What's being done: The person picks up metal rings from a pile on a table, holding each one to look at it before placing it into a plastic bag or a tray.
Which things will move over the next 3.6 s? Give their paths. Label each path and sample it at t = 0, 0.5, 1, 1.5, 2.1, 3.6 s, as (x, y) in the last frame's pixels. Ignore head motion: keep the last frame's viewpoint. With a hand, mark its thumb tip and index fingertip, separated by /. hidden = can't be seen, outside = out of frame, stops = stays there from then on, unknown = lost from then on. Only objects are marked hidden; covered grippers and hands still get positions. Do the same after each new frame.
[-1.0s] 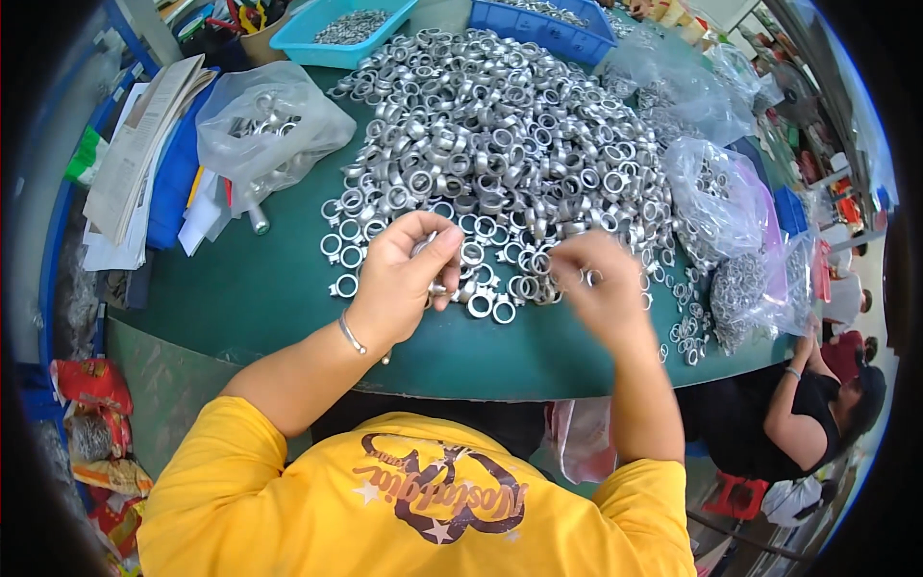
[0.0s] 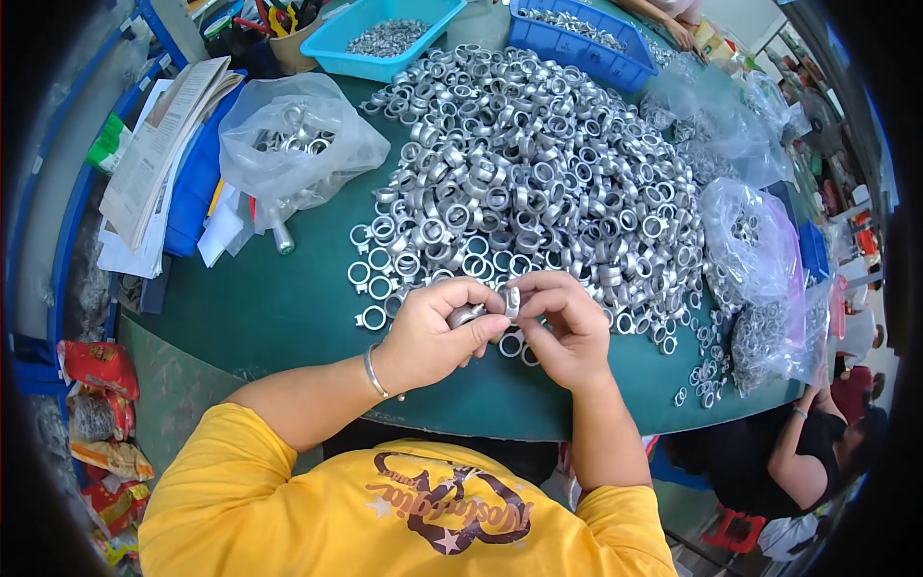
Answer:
silver metal ring: (512, 301) (518, 312) (467, 318) hidden hidden hidden
small bunch of silver metal rings: (464, 314) (468, 323) (451, 338) hidden hidden hidden
silver metal ring: hidden hidden hidden hidden (518, 339) (508, 315)
left hand: (501, 319)/(502, 313) (504, 326)/(498, 316) (474, 272)/(484, 282) (329, 104)/(323, 102) (488, 304)/(486, 296) (495, 330)/(497, 323)
right hand: (520, 313)/(524, 307) (533, 312)/(527, 290) (562, 315)/(559, 305) (505, 330)/(528, 329) (504, 331)/(509, 330) (514, 319)/(503, 298)

